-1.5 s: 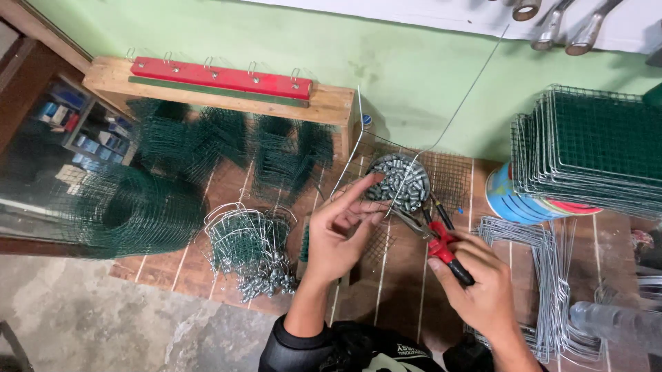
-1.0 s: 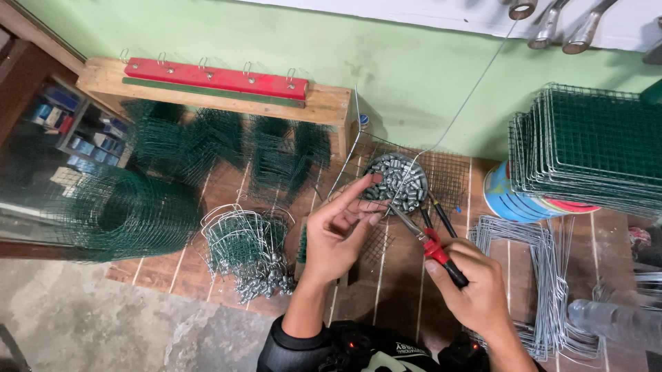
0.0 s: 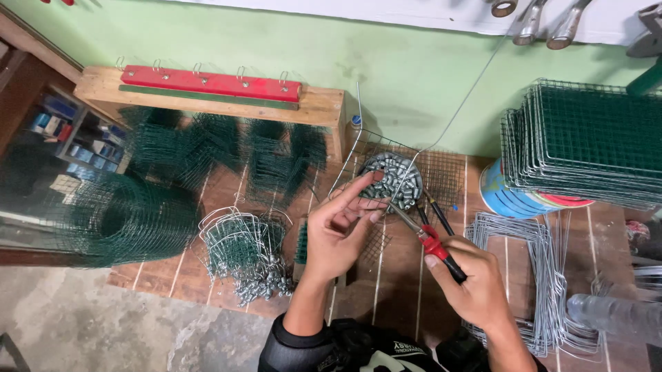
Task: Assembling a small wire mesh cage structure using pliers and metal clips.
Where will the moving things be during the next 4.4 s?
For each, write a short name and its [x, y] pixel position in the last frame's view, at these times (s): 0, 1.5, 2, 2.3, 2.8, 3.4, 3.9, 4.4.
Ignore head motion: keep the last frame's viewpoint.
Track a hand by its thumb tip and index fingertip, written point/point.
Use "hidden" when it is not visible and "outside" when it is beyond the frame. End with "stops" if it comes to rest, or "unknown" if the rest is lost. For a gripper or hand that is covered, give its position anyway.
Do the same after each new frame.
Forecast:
red and black handled pliers: [431, 243] [438, 243] [443, 248] stops
bent wire frame with mesh panel: [372, 176] [396, 199] [416, 207] [408, 199] [404, 199] [390, 190] [410, 208] [420, 226]
left hand: [376, 213]/[370, 174] [386, 248]/[387, 190] [397, 252]/[406, 195] [394, 242]/[398, 195] [394, 233]/[402, 202] [389, 234]/[384, 180] [386, 242]/[397, 189] [390, 253]/[416, 208]
right hand: [430, 260]/[434, 262] [427, 260]/[445, 252] [427, 268]/[446, 250] [431, 262]/[445, 252] [430, 259]/[448, 254] [429, 266]/[449, 259] [425, 264]/[448, 253] [431, 245]/[452, 243]

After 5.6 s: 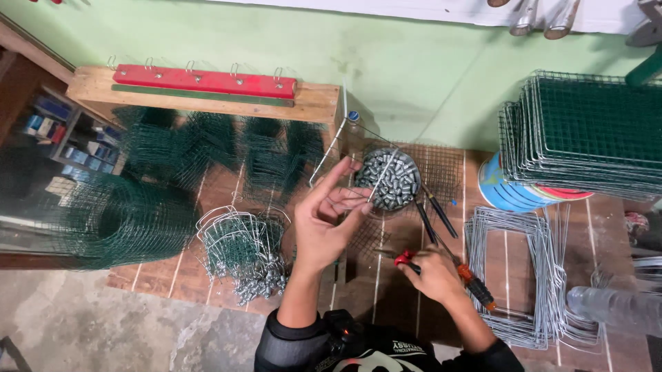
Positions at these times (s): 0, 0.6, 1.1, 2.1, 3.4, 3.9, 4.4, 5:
bent wire frame with mesh panel: [352, 168] [361, 176] [373, 176] [377, 184] [376, 184] [376, 183] [372, 183] [369, 187]
left hand: [367, 207]/[347, 157] [368, 212]/[321, 153] [384, 219]/[339, 157] [381, 224]/[347, 165] [378, 224]/[344, 165] [376, 220]/[342, 164] [373, 216]/[337, 163] [374, 215]/[362, 183]
right hand: [401, 265]/[409, 262] [404, 282]/[407, 267] [407, 208]/[405, 206] [394, 211]/[393, 203] [398, 205]/[392, 196] [402, 200]/[397, 193] [391, 201]/[390, 192] [396, 204]/[392, 199]

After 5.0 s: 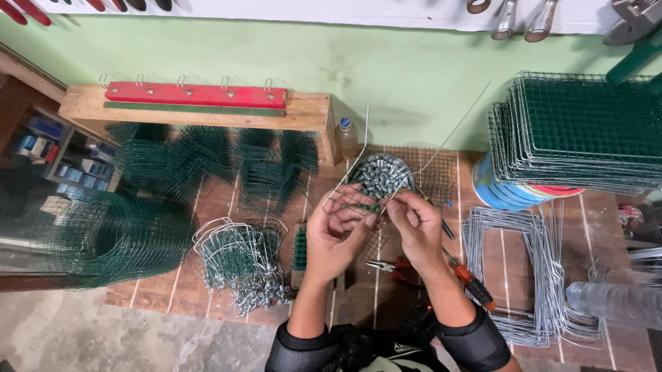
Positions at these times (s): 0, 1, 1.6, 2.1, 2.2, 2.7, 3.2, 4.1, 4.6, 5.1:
bent wire frame with mesh panel: [364, 190] [362, 198] [358, 201] [359, 200] [357, 200] [363, 204] [364, 203] [364, 201] [366, 200] [349, 192]
left hand: [371, 218]/[357, 187] [377, 226]/[358, 199] [376, 226]/[358, 202] [374, 226]/[357, 203] [373, 226]/[355, 200] [378, 232]/[364, 206] [377, 229]/[362, 205] [376, 228]/[362, 204] [376, 225]/[362, 202] [357, 216]/[344, 195]
right hand: [392, 205]/[388, 201] [399, 213]/[388, 206] [384, 207]/[385, 205] [383, 208]/[381, 202] [386, 207]/[381, 202] [393, 209]/[391, 203] [398, 203]/[395, 200] [397, 200]/[399, 195] [410, 192]/[403, 190] [392, 221]/[396, 218]

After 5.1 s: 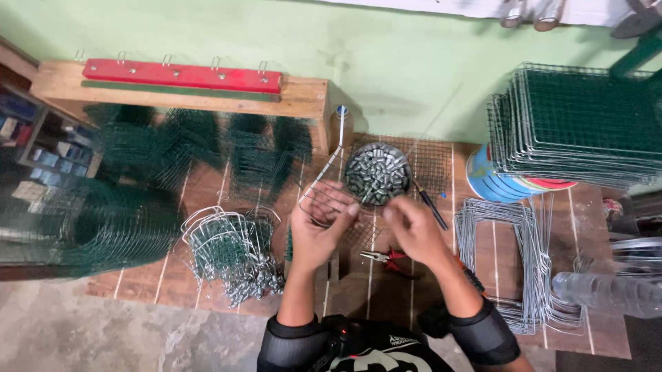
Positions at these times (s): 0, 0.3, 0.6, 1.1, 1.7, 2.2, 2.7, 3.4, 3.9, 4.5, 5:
red and black handled pliers: [393, 259] [392, 263] [394, 261] [412, 237] [397, 220] [398, 223] [396, 226] [396, 225] [399, 230] [401, 219] [406, 221]
bent wire frame with mesh panel: [344, 184] [322, 179] [323, 180] [321, 181] [319, 185] [322, 186] [320, 188] [321, 185] [332, 191] [344, 195] [355, 209]
left hand: [352, 208]/[339, 187] [334, 200]/[318, 178] [335, 201]/[318, 182] [335, 205]/[315, 183] [332, 207]/[313, 187] [335, 209]/[316, 190] [336, 209]/[314, 190] [337, 209]/[316, 189] [344, 209]/[327, 193] [349, 227]/[335, 196] [361, 239]/[353, 200]
right hand: [386, 213]/[389, 210] [395, 281]/[394, 251] [397, 274]/[399, 259] [415, 250]/[423, 248] [391, 236]/[404, 228] [393, 240]/[405, 231] [392, 243]/[401, 235] [390, 243]/[403, 236] [390, 246]/[403, 241] [390, 234]/[408, 225] [389, 241]/[410, 218]

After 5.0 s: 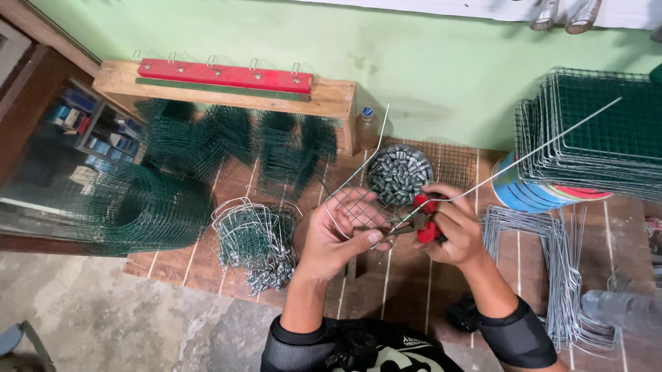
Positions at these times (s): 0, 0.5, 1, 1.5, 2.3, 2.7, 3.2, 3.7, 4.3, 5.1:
red and black handled pliers: [424, 219] [428, 222] [426, 226] [429, 228] [427, 227] [424, 225] [419, 226] [421, 224] [419, 228] [425, 233]
bent wire frame with mesh panel: [374, 204] [385, 207] [379, 201] [381, 199] [374, 191] [374, 188] [378, 187] [371, 185] [372, 188] [360, 189]
left hand: [378, 234]/[373, 195] [378, 228]/[386, 200] [379, 226]/[382, 194] [380, 226]/[384, 202] [375, 220]/[376, 195] [372, 213]/[373, 191] [379, 204]/[377, 189] [370, 206]/[367, 182] [374, 205]/[373, 187] [354, 212]/[354, 189]
right hand: [406, 239]/[429, 218] [411, 241]/[431, 217] [408, 241]/[431, 225] [407, 242]/[431, 227] [403, 237]/[429, 225] [409, 230]/[425, 222] [406, 235]/[420, 232] [402, 235]/[422, 226] [409, 236]/[423, 239] [411, 248]/[424, 242]

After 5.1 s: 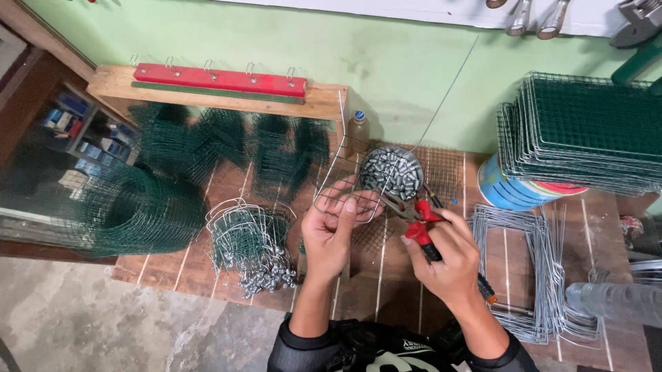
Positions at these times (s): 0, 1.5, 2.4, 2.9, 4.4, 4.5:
red and black handled pliers: [419, 221] [398, 263] stops
bent wire frame with mesh panel: [357, 180] [338, 176] [357, 207] [352, 211] [388, 220] [379, 220]
left hand: [352, 201]/[351, 181] [341, 205]/[326, 180] [344, 215]/[346, 196] [327, 206]/[343, 203] [363, 219]/[373, 216] [356, 217]/[363, 212]
right hand: [406, 236]/[418, 230] [399, 275]/[399, 263] [394, 174]/[387, 176] [390, 173]/[383, 194] [415, 208]/[422, 202] [406, 210]/[410, 204]

